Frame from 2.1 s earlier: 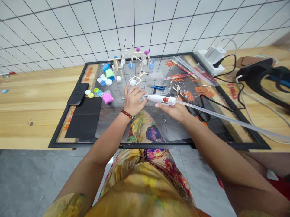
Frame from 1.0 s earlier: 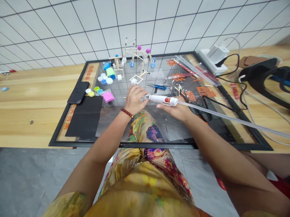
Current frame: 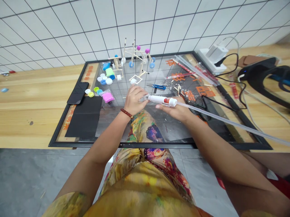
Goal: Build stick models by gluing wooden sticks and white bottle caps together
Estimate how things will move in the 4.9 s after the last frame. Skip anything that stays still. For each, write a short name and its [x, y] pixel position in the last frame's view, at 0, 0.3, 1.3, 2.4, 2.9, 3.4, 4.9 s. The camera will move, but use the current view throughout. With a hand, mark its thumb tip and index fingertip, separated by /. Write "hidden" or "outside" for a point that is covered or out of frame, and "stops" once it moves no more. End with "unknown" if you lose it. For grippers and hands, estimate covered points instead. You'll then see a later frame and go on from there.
white hot glue gun: [162, 101] [162, 101] [162, 99] [168, 97] [171, 95] [178, 92] [167, 98]
white bottle cap: [142, 99] [142, 99] [143, 97] [144, 92] [147, 92] [141, 83] [147, 87]
left hand: [149, 99]/[147, 96] [150, 99]/[148, 96] [149, 97]/[147, 94] [146, 95]/[144, 90] [152, 96]/[146, 91] [141, 75]/[143, 86] [145, 78]/[145, 92]
right hand: [155, 107]/[167, 110] [155, 107]/[167, 109] [155, 105]/[164, 108] [160, 102]/[167, 105] [161, 100]/[169, 104] [166, 96]/[173, 101] [157, 105]/[165, 108]

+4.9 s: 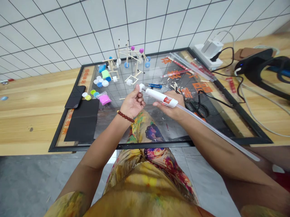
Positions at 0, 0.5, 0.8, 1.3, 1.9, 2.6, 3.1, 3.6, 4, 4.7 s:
white hot glue gun: [162, 98] [167, 95] [182, 82] [210, 85] [210, 88] stops
white bottle cap: [141, 87] [130, 85] [131, 85] [134, 84] [130, 82] [117, 86] [106, 83] [102, 84] [100, 84] [103, 84]
left hand: [139, 79]/[140, 92] [124, 75]/[134, 88] [130, 78]/[133, 89] [138, 85]/[132, 83] [135, 85]/[130, 81] [120, 87]/[115, 84] [109, 84]/[103, 81] unknown
right hand: [152, 105]/[161, 107] [156, 102]/[162, 103] [168, 87]/[174, 89] [197, 88]/[198, 84] [199, 97]/[206, 99] [205, 99]/[216, 92] [179, 114]/[177, 112] [135, 100]/[136, 101] [155, 108]/[164, 111] [129, 183]/[136, 179]

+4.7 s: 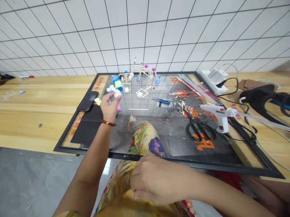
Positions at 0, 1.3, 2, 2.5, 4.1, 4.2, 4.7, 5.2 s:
white bottle cap: [117, 93] [117, 94] [119, 95] [123, 98] [126, 100] [127, 100] [127, 102] [125, 105]
long wooden stick: [139, 109] [139, 109] [138, 109] [148, 109] [146, 128] stops
short wooden stick: hidden hidden hidden hidden [176, 107] [172, 107] [168, 78] [163, 78]
left hand: [120, 96]/[116, 93] [119, 95]/[116, 94] [120, 96]/[117, 94] [125, 99]/[122, 96] [128, 102]/[125, 98] [128, 102]/[125, 98] [128, 104]/[125, 100] [126, 107]/[122, 103]
right hand: [135, 198]/[141, 194] [144, 119]/[143, 120] [143, 108]/[143, 109] [150, 115]/[147, 112] [184, 112]/[178, 110] [182, 110]/[176, 111] [165, 83]/[168, 81] [161, 80]/[163, 79]

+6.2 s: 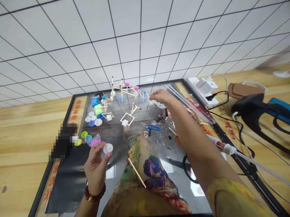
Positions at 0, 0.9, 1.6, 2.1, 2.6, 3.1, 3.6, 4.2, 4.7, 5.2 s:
white bottle cap: [108, 149] [111, 143] [159, 145] [134, 154] [154, 173] [161, 200] [138, 180] [130, 167] stops
short wooden stick: [149, 96] [132, 148] [272, 127] [197, 142] hidden hidden hidden [148, 96] stops
left hand: [110, 152]/[105, 146] [106, 142]/[114, 143] [164, 153]/[161, 144] [136, 163]/[136, 150] [159, 186]/[156, 171] outside/[164, 196] [142, 193]/[141, 177] [133, 178]/[133, 163] [133, 177]/[133, 162] [132, 175]/[131, 161]
right hand: [149, 100]/[151, 99] [136, 147]/[135, 146] [270, 136]/[267, 132] [191, 136]/[194, 142] outside/[282, 158] [207, 210]/[192, 203] [177, 85]/[182, 87] [147, 97]/[148, 97] [145, 97]/[146, 97] [145, 99]/[147, 98]

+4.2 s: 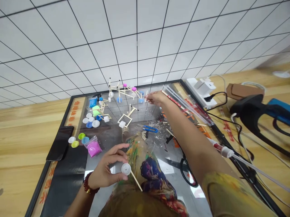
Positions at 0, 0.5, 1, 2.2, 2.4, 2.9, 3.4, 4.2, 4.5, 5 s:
white bottle cap: [126, 169] [126, 169] [125, 168] [124, 161] [124, 162] [125, 163] [128, 164] [129, 163] [128, 167] [127, 167]
short wooden stick: [146, 96] [145, 97] [145, 97] [130, 166] [131, 165] [130, 165] [132, 166] [134, 163] hidden hidden
left hand: [129, 181]/[129, 165] [129, 180]/[129, 165] [127, 178]/[127, 163] [129, 163]/[123, 162] [130, 164]/[124, 163] [131, 165]/[125, 164] [133, 167]/[128, 165] [135, 175]/[128, 157] [134, 172]/[129, 164] [131, 169]/[129, 164]
right hand: [145, 98]/[146, 97] [143, 98]/[144, 97] [143, 100]/[145, 99] [134, 168]/[132, 166] [135, 167]/[133, 165] [137, 166]/[132, 165] [138, 164]/[133, 165] [131, 166]/[132, 165] [129, 168]/[131, 165] [129, 167]/[133, 167]

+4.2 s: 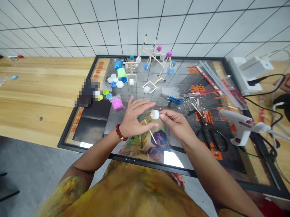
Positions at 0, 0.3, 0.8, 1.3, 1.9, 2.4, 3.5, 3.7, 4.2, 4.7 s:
white bottle cap: [155, 115] [152, 118] [151, 118] [151, 118] [151, 118] [151, 115] [150, 113] [149, 111] [150, 113] [146, 108]
short wooden stick: [160, 115] hidden hidden hidden hidden [158, 115] [157, 113] [156, 113] [158, 113] [153, 112]
left hand: [159, 124]/[156, 108] [158, 122]/[154, 116] [155, 120]/[155, 116] [155, 120]/[154, 116] [156, 120]/[154, 116] [156, 120]/[154, 112] [152, 109]/[151, 112] [153, 116]/[151, 108] [151, 117]/[154, 109] [147, 111]/[146, 103]
right hand: [158, 114]/[156, 118] [155, 117]/[154, 118] [155, 116]/[155, 121] [155, 116]/[155, 119] [156, 116]/[155, 118] [160, 114]/[158, 106] [162, 110]/[160, 107] [159, 111]/[159, 108] [159, 111]/[159, 108] [166, 108]/[168, 103]

